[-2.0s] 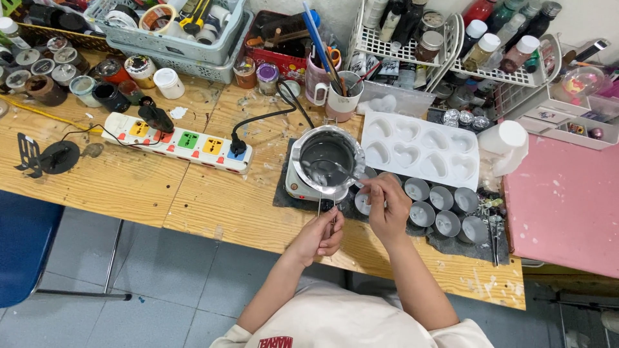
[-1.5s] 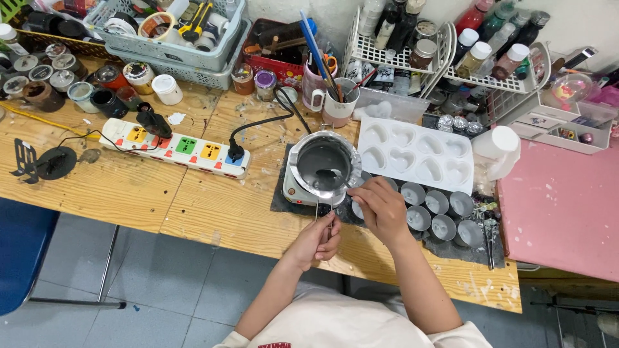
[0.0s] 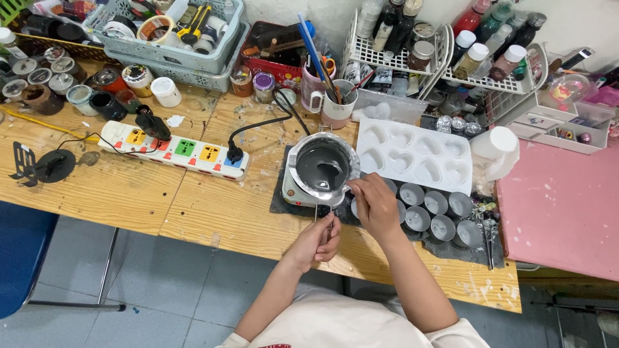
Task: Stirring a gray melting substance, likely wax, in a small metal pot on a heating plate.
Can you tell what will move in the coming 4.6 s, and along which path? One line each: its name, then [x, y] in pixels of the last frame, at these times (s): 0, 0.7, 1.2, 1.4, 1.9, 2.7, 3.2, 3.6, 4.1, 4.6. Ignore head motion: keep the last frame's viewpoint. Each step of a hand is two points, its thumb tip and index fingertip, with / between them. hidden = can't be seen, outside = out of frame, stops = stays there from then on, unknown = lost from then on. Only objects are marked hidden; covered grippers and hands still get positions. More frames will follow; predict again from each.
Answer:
metal spoon: [339, 184] [342, 186] [343, 186] [343, 186] [344, 185] [342, 181] [336, 162] [338, 155] [341, 171] [339, 165]
right hand: [351, 184]/[351, 181] [354, 180]/[350, 178] [354, 180]/[350, 177] [355, 179]/[351, 177] [357, 179]/[352, 176] [354, 178]/[350, 174] [350, 163]/[346, 161] [364, 142]/[355, 148] [349, 170]/[347, 168] [359, 164]/[352, 163]

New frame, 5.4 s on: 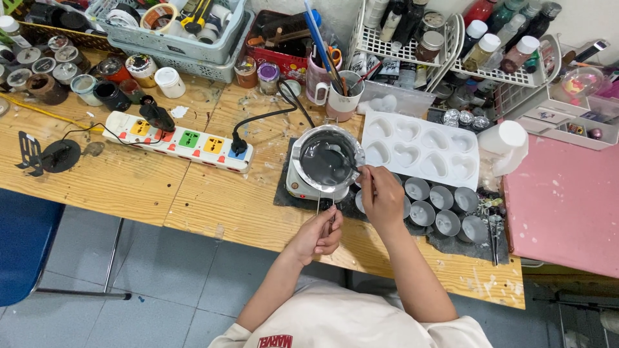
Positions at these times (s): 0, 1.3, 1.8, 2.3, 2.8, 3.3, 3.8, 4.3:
right hand: [363, 170]/[361, 168] [376, 166]/[367, 170] [379, 172]/[372, 170] [367, 174]/[360, 174] [385, 166]/[375, 167] [369, 170]/[364, 170] [384, 166]/[372, 166] [379, 172]/[370, 169]

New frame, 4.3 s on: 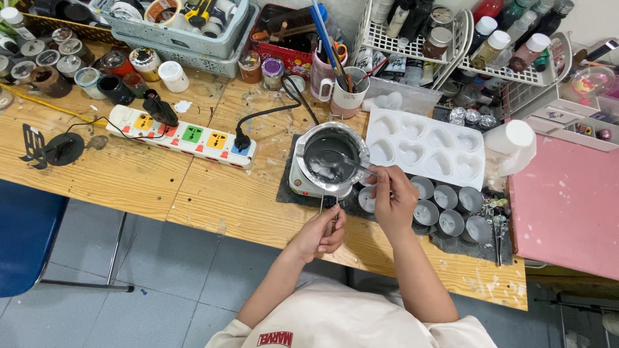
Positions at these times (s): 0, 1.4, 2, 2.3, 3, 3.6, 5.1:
metal spoon: [354, 165] [342, 182] [330, 172] [325, 167] [335, 159] [341, 164] [336, 171]
right hand: [382, 169]/[373, 167] [353, 177]/[352, 174] [337, 180]/[337, 175] [327, 183]/[328, 175] [350, 160]/[344, 158] [363, 167]/[358, 165] [353, 187]/[349, 183]

